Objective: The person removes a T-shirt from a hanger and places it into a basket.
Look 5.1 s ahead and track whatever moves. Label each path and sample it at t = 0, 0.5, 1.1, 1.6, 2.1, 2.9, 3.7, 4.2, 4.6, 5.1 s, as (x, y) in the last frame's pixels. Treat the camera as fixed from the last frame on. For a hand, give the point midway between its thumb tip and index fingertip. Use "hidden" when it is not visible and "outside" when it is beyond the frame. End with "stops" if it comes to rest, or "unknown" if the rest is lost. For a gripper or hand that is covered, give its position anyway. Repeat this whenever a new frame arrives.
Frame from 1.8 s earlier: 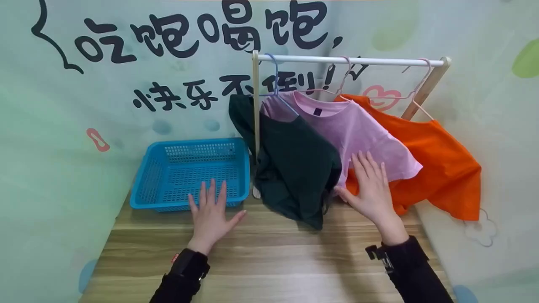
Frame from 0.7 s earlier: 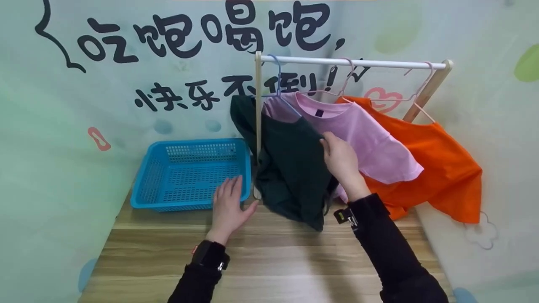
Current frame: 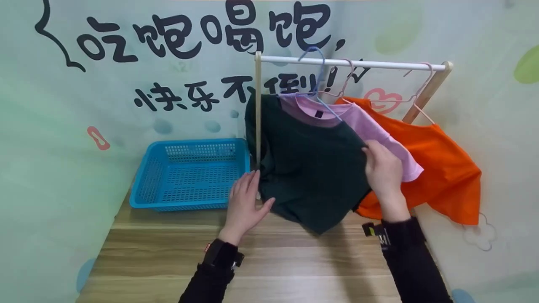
dark green T-shirt: (310, 167) (319, 183) (334, 205) (331, 209) (316, 210) (315, 208) (298, 219) (298, 219) (293, 219) (288, 219)
blue hanger: (316, 97) (336, 122) (329, 161) (323, 172) (289, 182) (281, 173) (281, 190) (281, 194) (289, 186) (310, 183)
left hand: (265, 178) (267, 178) (275, 175) (295, 164) (296, 172) (260, 166) (262, 176) (269, 180) (252, 183) (234, 190)
right hand: (361, 139) (381, 165) (388, 185) (388, 185) (357, 186) (376, 178) (334, 180) (327, 188) (345, 185) (374, 187)

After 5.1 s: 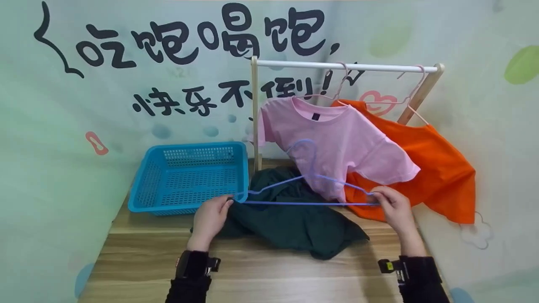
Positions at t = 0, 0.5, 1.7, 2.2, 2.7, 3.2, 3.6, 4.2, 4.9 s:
dark green T-shirt: (286, 221) (283, 219) (288, 218) (288, 218) (287, 218) (283, 216) (283, 214) (283, 215) (273, 190)
blue hanger: (307, 185) (344, 148) (299, 114) (295, 114) (286, 113) stops
left hand: (232, 193) (224, 208) (275, 203) (285, 211) (285, 221) (283, 220) (280, 220) (276, 216) (258, 177)
right hand: (370, 188) (398, 171) (349, 132) (342, 135) (344, 148) (344, 175) (343, 197) (348, 202) (363, 176)

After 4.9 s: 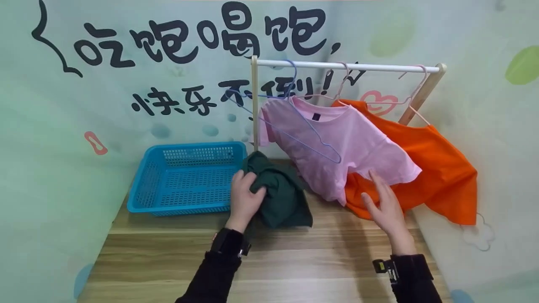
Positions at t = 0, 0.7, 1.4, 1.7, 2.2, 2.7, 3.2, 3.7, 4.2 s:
dark green T-shirt: (275, 192) (215, 146) (199, 179) stops
pink T-shirt: (334, 146) (334, 146) (334, 146) (334, 146) (334, 146) (334, 146) (335, 147) (344, 148) (348, 149)
pink hanger: (337, 99) (337, 99) (337, 99) (337, 99) (337, 99) (337, 99) (337, 100) (355, 98) (363, 101)
left hand: (259, 178) (195, 131) (187, 174) (199, 185) (203, 182) (220, 174) (241, 180) (257, 194) (266, 200)
right hand: (364, 177) (375, 146) (371, 132) (365, 125) (358, 114) (359, 114) (366, 118) (382, 117) (388, 122)

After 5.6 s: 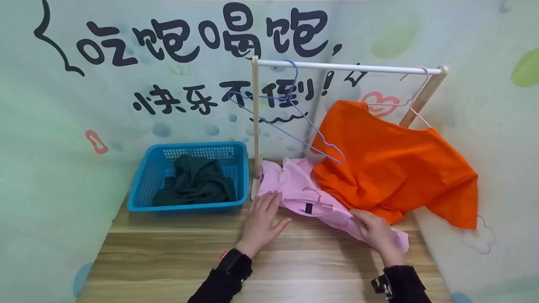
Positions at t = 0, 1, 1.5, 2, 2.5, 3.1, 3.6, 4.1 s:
pink T-shirt: (313, 199) (311, 200) (313, 203) (321, 208) (320, 208) (308, 211) stops
pink hanger: (317, 203) (310, 211) (302, 212) (291, 200) (288, 200) (287, 203) (290, 207) (292, 207)
left hand: (284, 200) (310, 202) (300, 205) (275, 196) (265, 195) (265, 199) (270, 200) (264, 199)
right hand: (350, 210) (342, 207) (342, 200) (365, 190) (366, 188) (339, 193) (328, 202) (335, 200)

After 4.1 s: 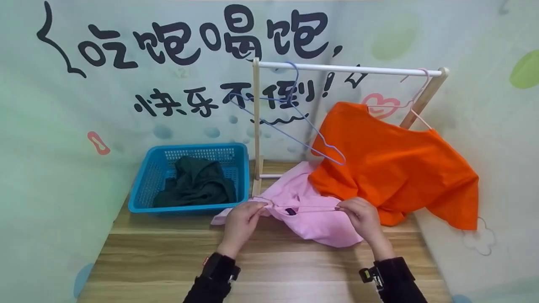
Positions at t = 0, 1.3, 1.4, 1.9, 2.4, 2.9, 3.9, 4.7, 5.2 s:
pink T-shirt: (307, 213) (299, 216) (299, 216) (294, 216) stops
pink hanger: (293, 209) (312, 199) (316, 198) (338, 192) (369, 162) (393, 140) (363, 122) (359, 121) (359, 120)
left hand: (265, 201) (235, 193) (233, 193) (226, 197) (230, 202) (262, 203) (288, 221) (284, 224) (281, 219)
right hand: (336, 201) (369, 200) (372, 200) (394, 200) (420, 188) (440, 177) (409, 146) (420, 165) (389, 193)

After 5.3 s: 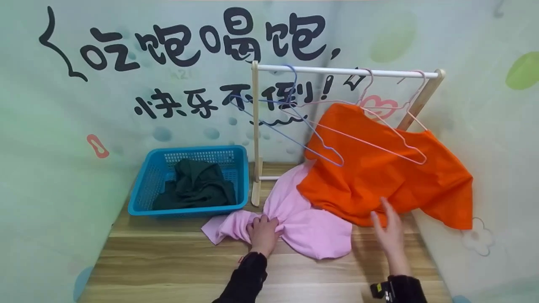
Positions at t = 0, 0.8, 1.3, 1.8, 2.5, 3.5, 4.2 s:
pink T-shirt: (291, 221) (285, 214) (271, 190) (223, 158) (206, 173) stops
left hand: (280, 221) (275, 200) (252, 165) (196, 135) (206, 161) (232, 186) (232, 185)
right hand: (376, 200) (341, 217) (350, 212) (374, 195) (395, 178) (404, 147) (420, 125)

